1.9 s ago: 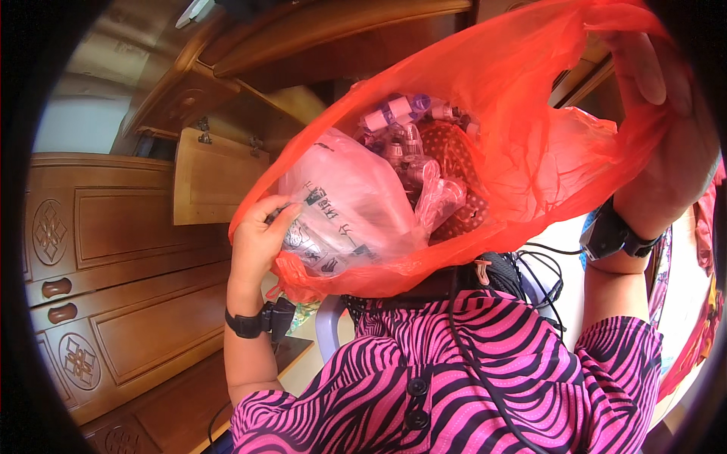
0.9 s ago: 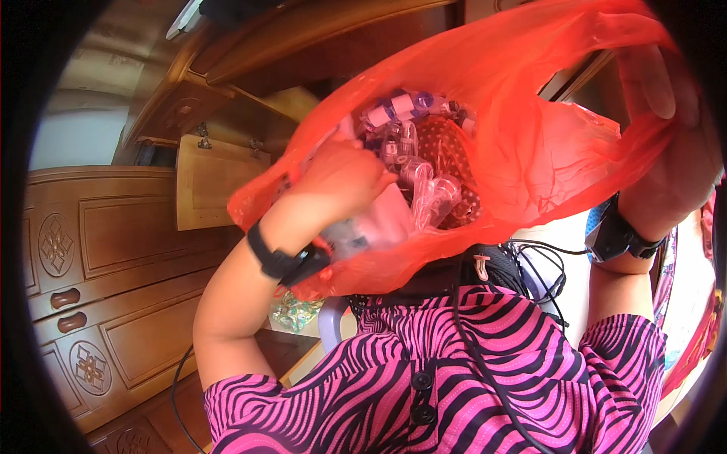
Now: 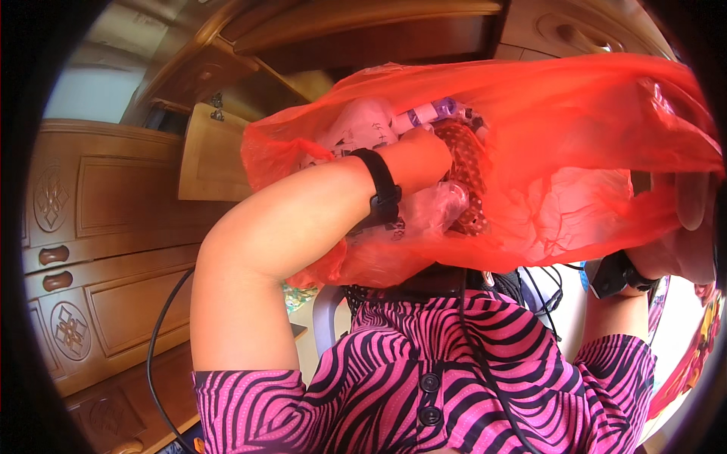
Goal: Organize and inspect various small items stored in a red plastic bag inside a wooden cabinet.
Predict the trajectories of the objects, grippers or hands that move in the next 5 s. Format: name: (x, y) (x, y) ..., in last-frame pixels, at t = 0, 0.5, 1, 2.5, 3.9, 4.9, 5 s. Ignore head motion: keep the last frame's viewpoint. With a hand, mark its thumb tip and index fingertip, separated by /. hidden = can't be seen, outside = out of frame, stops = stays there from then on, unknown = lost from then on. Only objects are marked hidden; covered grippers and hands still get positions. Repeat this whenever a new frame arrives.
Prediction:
red plastic bag: (494, 170) (511, 176) (525, 178) (516, 169) (506, 168) (514, 163) (513, 164)
slim plastic-wrapped metal part: (428, 146) (434, 149) (440, 152) (456, 136) (462, 140) stops
left hand: (421, 169)/(419, 170) (424, 177)/(421, 177) (439, 168)/(434, 146) (427, 128)/(415, 113) (422, 152)/(434, 118) (438, 143)/(440, 125) (438, 146)/(439, 127)

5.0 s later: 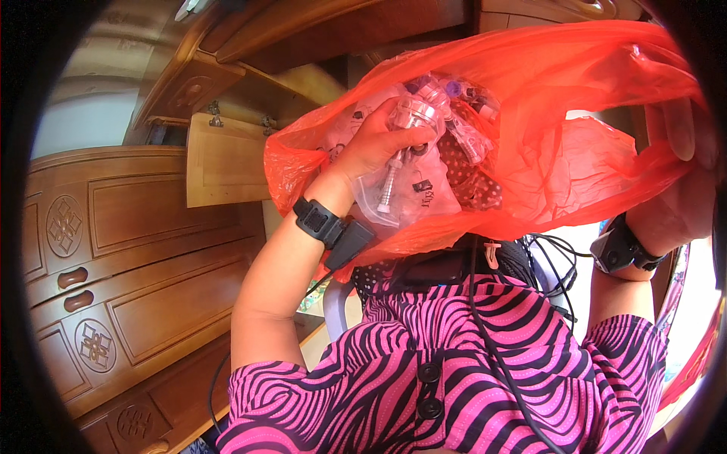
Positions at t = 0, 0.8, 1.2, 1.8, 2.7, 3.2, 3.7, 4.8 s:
red plastic bag: (494, 142) (494, 143) (492, 141) (495, 143) (495, 143) (496, 144) (493, 144) (420, 165)
bagged metal valve with spring rod: (401, 151) (398, 152) (402, 156) (396, 159) (395, 159) (396, 158) (397, 158) (422, 140)
left hand: (429, 129)/(429, 109) (433, 139)/(421, 102) (420, 129)/(416, 98) (416, 136)/(409, 109) (410, 134)/(404, 101) (409, 128)/(414, 114) (415, 129)/(416, 114) (390, 122)/(430, 134)

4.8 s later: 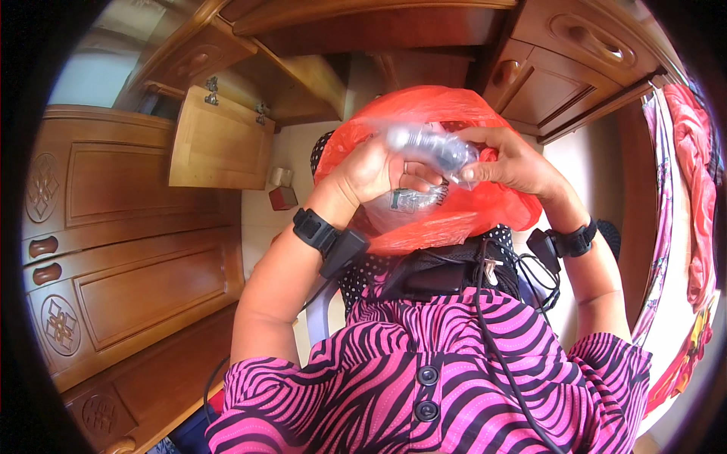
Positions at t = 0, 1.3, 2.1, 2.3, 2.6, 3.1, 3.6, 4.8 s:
red plastic bag: (443, 199) (443, 199) (443, 199) (443, 199) (443, 199) (443, 199) (443, 199) (465, 178)
bagged metal valve with spring rod: (434, 149) (427, 155) (428, 156) (431, 153) (435, 137) (434, 137) (448, 148) (409, 150)
left hand: (406, 126)/(439, 144) (448, 196)/(453, 148) (448, 194)/(455, 163) (450, 188)/(454, 168) (433, 151)/(441, 163) (448, 174)/(446, 150) (442, 190)/(447, 173) (428, 183)/(432, 166)
right hand: (462, 182)/(450, 151) (453, 168)/(447, 166) (451, 166)/(444, 165) (455, 155)/(446, 163) (460, 151)/(445, 159) (460, 147)/(447, 148) (458, 176)/(448, 168) (525, 132)/(528, 107)

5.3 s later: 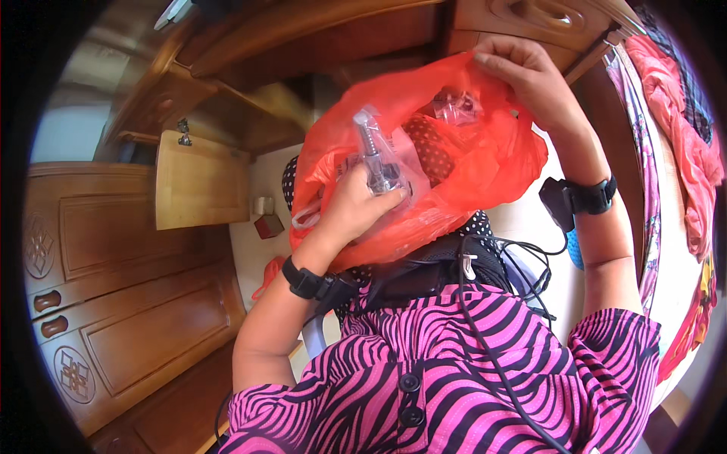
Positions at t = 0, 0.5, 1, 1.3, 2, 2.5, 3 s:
red plastic bag: (432, 165) (369, 166) (382, 219) (358, 183) (375, 175) (388, 195) (417, 169)
bagged metal valve with spring rod: (377, 161) (355, 146) hidden hidden hidden hidden hidden
bagged short chrome fitting: hidden hidden hidden hidden (352, 179) (373, 167) (393, 160)
left hand: (401, 190)/(394, 173) (447, 160)/(435, 141) (382, 226)/(376, 204) (454, 149)/(446, 134) (328, 179)/(358, 149) (378, 197)/(359, 137) (405, 171)/(390, 137)
right hand: (477, 60)/(475, 70) (418, 73)/(416, 95) (314, 181)/(315, 190) (326, 105)/(325, 118) (400, 168)/(398, 144) (395, 176)/(385, 137) (500, 63)/(476, 19)

